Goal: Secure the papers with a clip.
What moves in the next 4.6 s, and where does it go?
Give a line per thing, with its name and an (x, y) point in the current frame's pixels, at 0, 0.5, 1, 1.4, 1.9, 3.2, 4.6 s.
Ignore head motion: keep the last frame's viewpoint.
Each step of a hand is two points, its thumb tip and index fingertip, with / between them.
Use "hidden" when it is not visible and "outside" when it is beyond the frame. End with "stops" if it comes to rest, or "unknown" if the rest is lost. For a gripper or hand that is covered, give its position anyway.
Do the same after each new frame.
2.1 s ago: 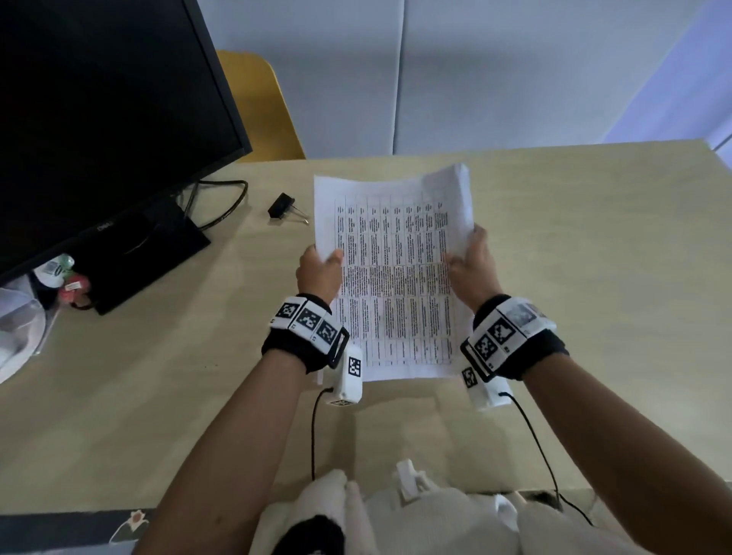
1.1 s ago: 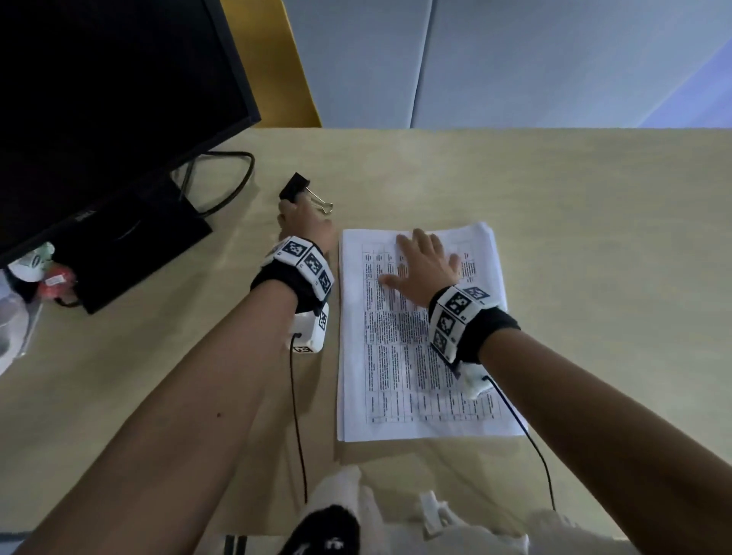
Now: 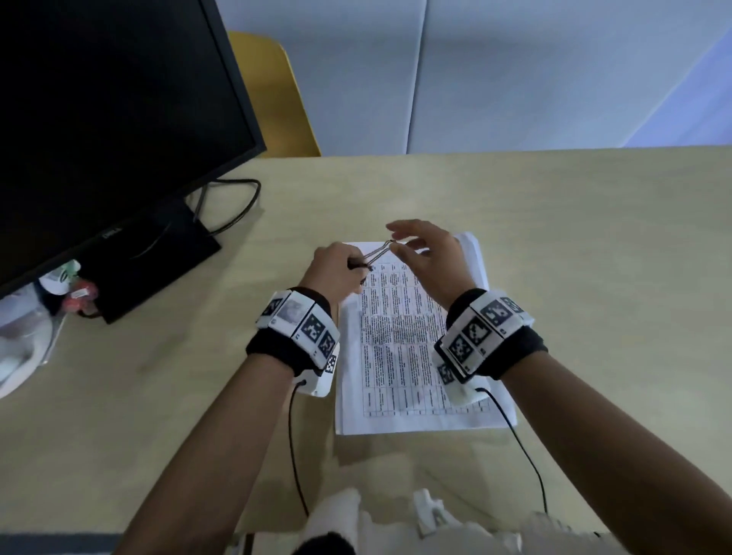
black binder clip: (359, 262) (408, 291) (411, 304) (409, 305) (416, 289) (417, 310) (395, 268)
left hand: (361, 265)/(369, 271) (408, 286)/(411, 291) (417, 300)/(416, 302) (413, 298)/(411, 299) (411, 283)/(418, 281) (412, 301)/(416, 290) (365, 269)/(329, 266)
right hand: (392, 242)/(387, 225) (456, 259)/(451, 257) (461, 276)/(454, 277) (455, 291)/(446, 293) (459, 271)/(468, 240) (430, 281)/(429, 287) (410, 259)/(413, 262)

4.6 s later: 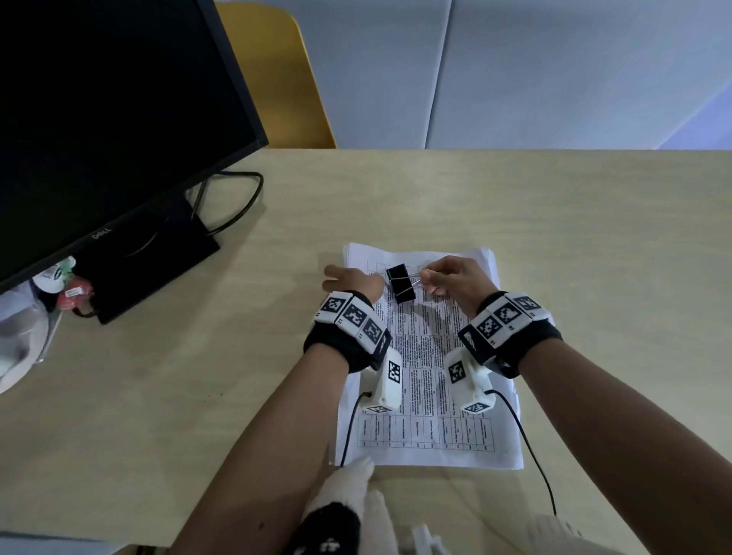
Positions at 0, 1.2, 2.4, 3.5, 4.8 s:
black binder clip: (401, 283) (380, 243) (369, 255) stops
left hand: (370, 281)/(331, 274) (360, 274)/(364, 267) (359, 280)/(362, 290) (356, 272)/(367, 279) (363, 291)/(361, 285)
right hand: (418, 274)/(422, 277) (383, 227)/(387, 217) (363, 232)/(362, 233) (368, 298)/(361, 298) (428, 288)/(458, 271)

